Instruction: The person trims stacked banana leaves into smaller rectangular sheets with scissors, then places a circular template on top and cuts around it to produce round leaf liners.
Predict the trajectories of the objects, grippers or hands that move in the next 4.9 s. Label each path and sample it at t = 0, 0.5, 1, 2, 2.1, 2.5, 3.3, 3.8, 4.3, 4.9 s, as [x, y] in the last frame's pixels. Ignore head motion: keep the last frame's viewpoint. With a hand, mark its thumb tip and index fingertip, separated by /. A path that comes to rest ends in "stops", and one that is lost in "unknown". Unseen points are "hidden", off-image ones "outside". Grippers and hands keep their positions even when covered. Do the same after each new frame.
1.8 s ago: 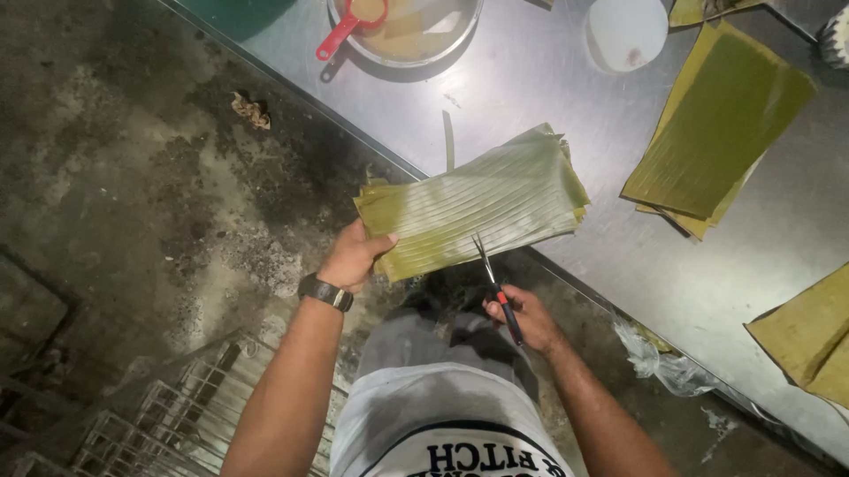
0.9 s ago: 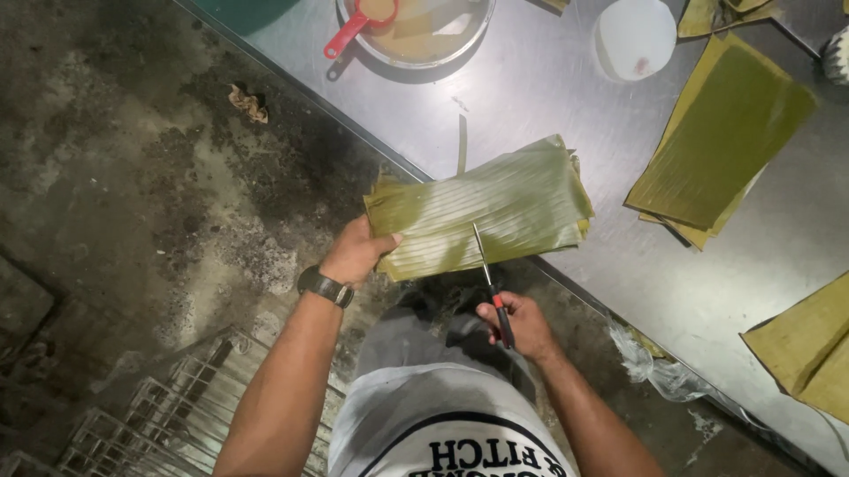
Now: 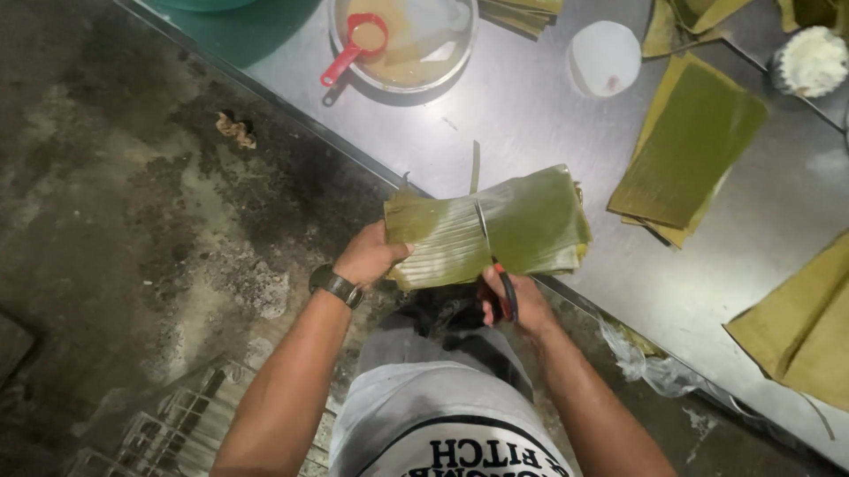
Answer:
red and black scissors: [496, 265] [501, 241] [488, 210] [529, 253] [548, 236] [554, 199] [509, 234] [518, 234] [594, 248] [569, 32]
stack of green banana leaves: [486, 231] [491, 218] [477, 193] [469, 202] [499, 184] [517, 157] [515, 172] [517, 173] [529, 172] [423, 157]
white circular template: [605, 58] [605, 58] [605, 58] [605, 58] [605, 58] [605, 58] [605, 58] [605, 58] [605, 58] [541, 75]
left hand: [408, 250]/[416, 227] [417, 231]/[425, 208] [398, 205]/[405, 190] [449, 150]/[464, 140] [471, 148]/[467, 136] [505, 124]/[504, 111] [505, 130]/[523, 115] [501, 138]/[500, 107] [454, 93]/[508, 172] [405, 175]/[414, 164]
right hand: [488, 269]/[482, 296] [494, 235]/[485, 256] [480, 205]/[476, 224] [489, 241]/[500, 247] [527, 219]/[529, 222] [528, 187]/[534, 197] [491, 215]/[487, 225] [496, 215]/[501, 224] [541, 237]/[562, 239] [579, 33]/[589, 29]

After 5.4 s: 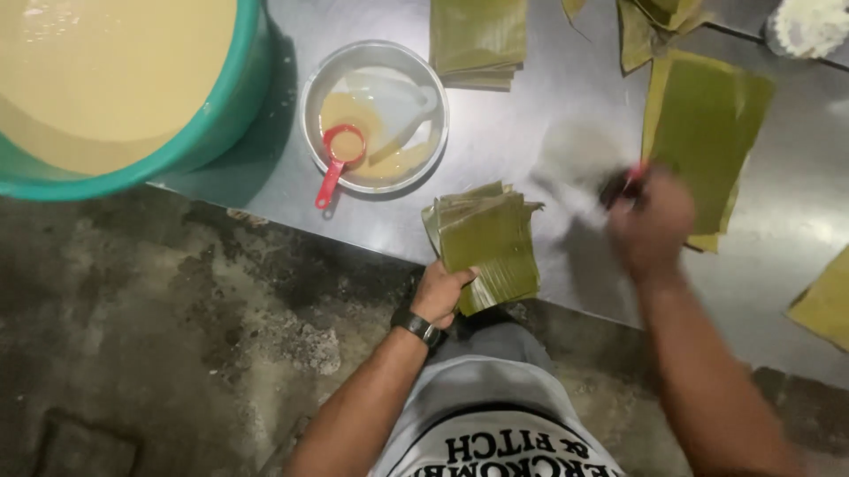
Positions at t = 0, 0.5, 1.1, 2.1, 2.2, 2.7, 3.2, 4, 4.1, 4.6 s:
red and black scissors: [621, 186] [491, 320] [487, 314] [630, 278] [642, 271] [678, 252] [617, 231] [618, 221] [612, 224] [618, 229]
stack of green banana leaves: [486, 249] [478, 244] [480, 248] [531, 263] [543, 257] [527, 127] [527, 122] [524, 141] [521, 141] [532, 158]
white circular template: [584, 159] [486, 266] [481, 266] [527, 282] [537, 274] [526, 137] [529, 132] [536, 149] [534, 149] [542, 168]
left hand: [473, 270]/[474, 257] [468, 268]/[475, 258] [456, 267]/[467, 268] [514, 296]/[527, 270] [533, 291]/[544, 267] [543, 178]/[527, 135] [548, 179]/[534, 150] [550, 196]/[539, 165] [548, 194]/[535, 163] [550, 202]/[545, 175]
right hand: [615, 189]/[621, 180] [516, 316]/[507, 309] [508, 313]/[500, 303] [573, 292]/[597, 278] [585, 286]/[611, 273] [658, 275]/[649, 263] [602, 241]/[581, 231] [607, 240]/[586, 244] [599, 243]/[588, 248] [602, 251]/[597, 255]

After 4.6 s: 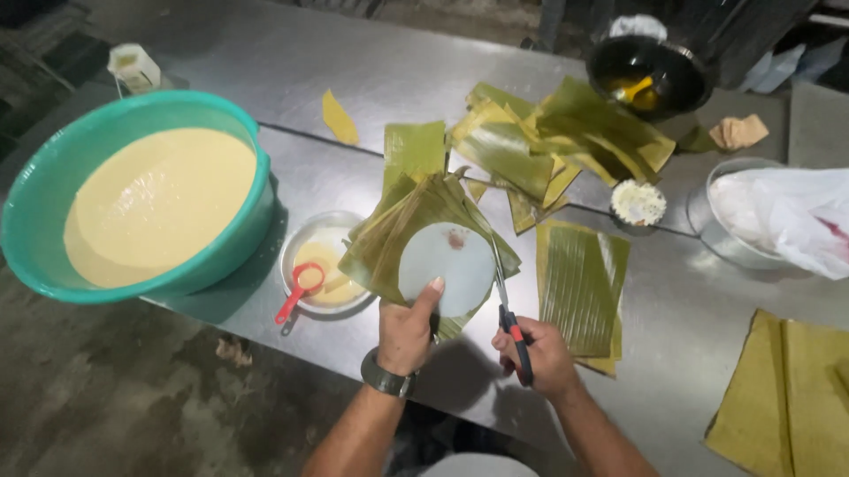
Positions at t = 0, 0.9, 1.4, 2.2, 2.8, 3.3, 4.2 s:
red and black scissors: [509, 322] [507, 354] [512, 359] [530, 367] [540, 371] [547, 373] [547, 376]
stack of green banana leaves: [427, 252] [439, 287] [445, 291] [459, 297] [474, 313] [482, 318] [477, 323]
white circular template: [447, 269] [448, 305] [453, 312] [456, 322] [464, 340] [472, 339] [465, 350]
left hand: [439, 282]/[439, 266] [436, 312]/[439, 295] [441, 318]/[447, 299] [444, 323]/[454, 303] [451, 339]/[458, 327] [458, 336]/[470, 326] [449, 345]/[449, 338]
right hand: [497, 338]/[497, 345] [497, 372]/[491, 373] [500, 372]/[501, 379] [517, 383]/[523, 387] [530, 391]/[529, 380] [540, 399]/[533, 384] [534, 400]/[545, 391]

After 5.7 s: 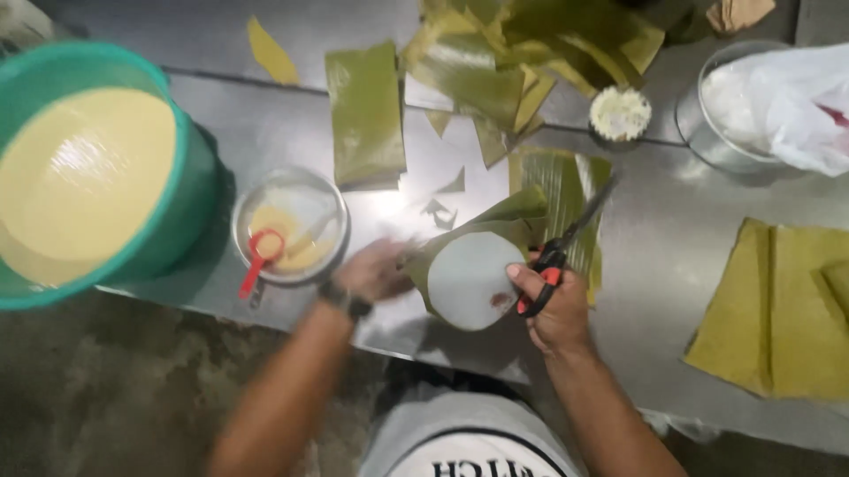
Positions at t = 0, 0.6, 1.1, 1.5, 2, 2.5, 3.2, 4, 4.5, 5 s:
red and black scissors: [552, 260] [531, 311] [509, 306] [506, 305] [505, 311] [505, 310] [508, 310] [504, 268] [508, 256] [508, 313]
stack of green banana leaves: [478, 265] [426, 230] [443, 242] [439, 244] [441, 254] [444, 262] [444, 252] [451, 294] [445, 269] [445, 259]
white circular template: [476, 280] [421, 241] [435, 253] [432, 254] [434, 265] [435, 272] [436, 258] [445, 295] [443, 273] [440, 266]
left hand: [407, 239]/[454, 250] [410, 243]/[404, 218] [425, 254]/[420, 228] [421, 256]/[418, 232] [421, 263]/[422, 245] [424, 268]/[427, 250] [426, 250]/[435, 237] [442, 285]/[455, 262] [434, 278]/[437, 256] [432, 270]/[432, 246]
right hand: [516, 271]/[525, 261] [509, 320]/[501, 308] [501, 326]/[483, 319] [493, 323]/[487, 318] [487, 326]/[491, 327] [491, 326]/[495, 327] [492, 324]/[496, 326] [478, 292]/[486, 289] [481, 276]/[494, 278] [502, 336]/[489, 325]

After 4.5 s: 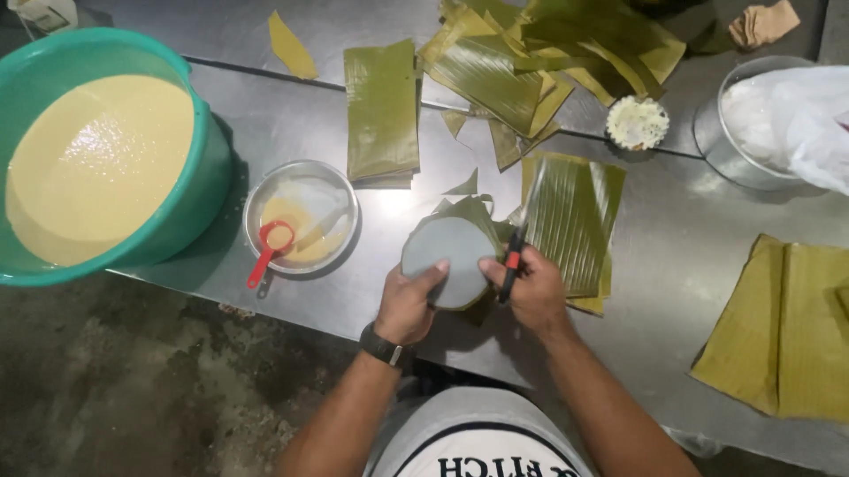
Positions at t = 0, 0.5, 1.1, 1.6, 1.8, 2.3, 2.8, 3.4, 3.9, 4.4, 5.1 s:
red and black scissors: [515, 249] [511, 306] [510, 298] [505, 307] [506, 305] [517, 311] [522, 312] [523, 310] [527, 317] [546, 335] [464, 283]
stack of green banana leaves: [451, 258] [452, 247] [452, 253] [445, 260] [446, 262] [450, 271] [450, 271] [450, 283] [453, 294] [467, 318] [433, 301]
white circular template: [448, 262] [447, 254] [447, 258] [438, 262] [439, 264] [444, 270] [442, 270] [442, 281] [447, 289] [464, 317] [426, 299]
left hand: [440, 266]/[444, 245] [439, 258]/[439, 234] [438, 260]/[443, 239] [431, 264]/[433, 240] [431, 266]/[434, 241] [435, 269]/[440, 245] [434, 270]/[441, 246] [435, 277]/[447, 259] [441, 284]/[457, 265] [461, 313]/[474, 294] [428, 307]/[437, 296]
right hand: [487, 268]/[500, 271] [503, 328]/[491, 317] [496, 310]/[495, 317] [494, 324]/[487, 319] [492, 319]/[493, 320] [501, 327]/[505, 328] [506, 329]/[514, 328] [504, 329]/[517, 328] [519, 343]/[512, 322] [536, 364]/[540, 345] [464, 301]/[454, 260]

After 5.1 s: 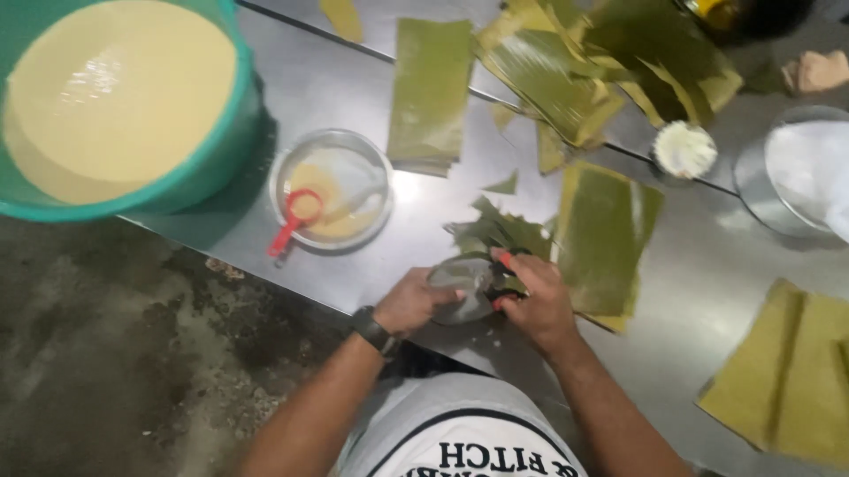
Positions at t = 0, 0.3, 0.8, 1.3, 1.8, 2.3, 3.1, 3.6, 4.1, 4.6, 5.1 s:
red and black scissors: [504, 278] [458, 254] [516, 241] [596, 303] [669, 371] outside outside [783, 429] [773, 347] [745, 405] [718, 417]
stack of green banana leaves: [462, 289] [433, 264] [410, 237] [349, 85] [317, 59] [386, 69] [386, 69] [386, 69] hidden hidden hidden
white circular template: [460, 288] [418, 249] [443, 233] [527, 279] [606, 323] [707, 429] [745, 458] [747, 429] [739, 360] stops
stack of green and yellow banana leaves: [606, 242] [606, 242] [606, 242] [606, 242] [606, 242] [606, 242] [627, 337] [614, 356] [604, 360] [590, 352] [605, 361]
left hand: [461, 296]/[470, 286] [427, 279]/[438, 266] [372, 197]/[412, 198] [336, 75]/[332, 65] [358, 89]/[333, 68] [609, 316]/[606, 307] [581, 388]/[600, 381] [572, 409]/[535, 377] [567, 451]/[550, 372] [545, 405]/[552, 399] [554, 418]/[567, 396]
right hand: [500, 296]/[499, 253] [466, 274]/[473, 237] [480, 246]/[494, 233] [561, 298]/[570, 305] [635, 358]/[649, 362] [715, 458]/[726, 460] [741, 464]/[749, 462] [751, 423]/[757, 416] [750, 353]/[774, 349] [726, 416]/[733, 407] [717, 439]/[710, 416]

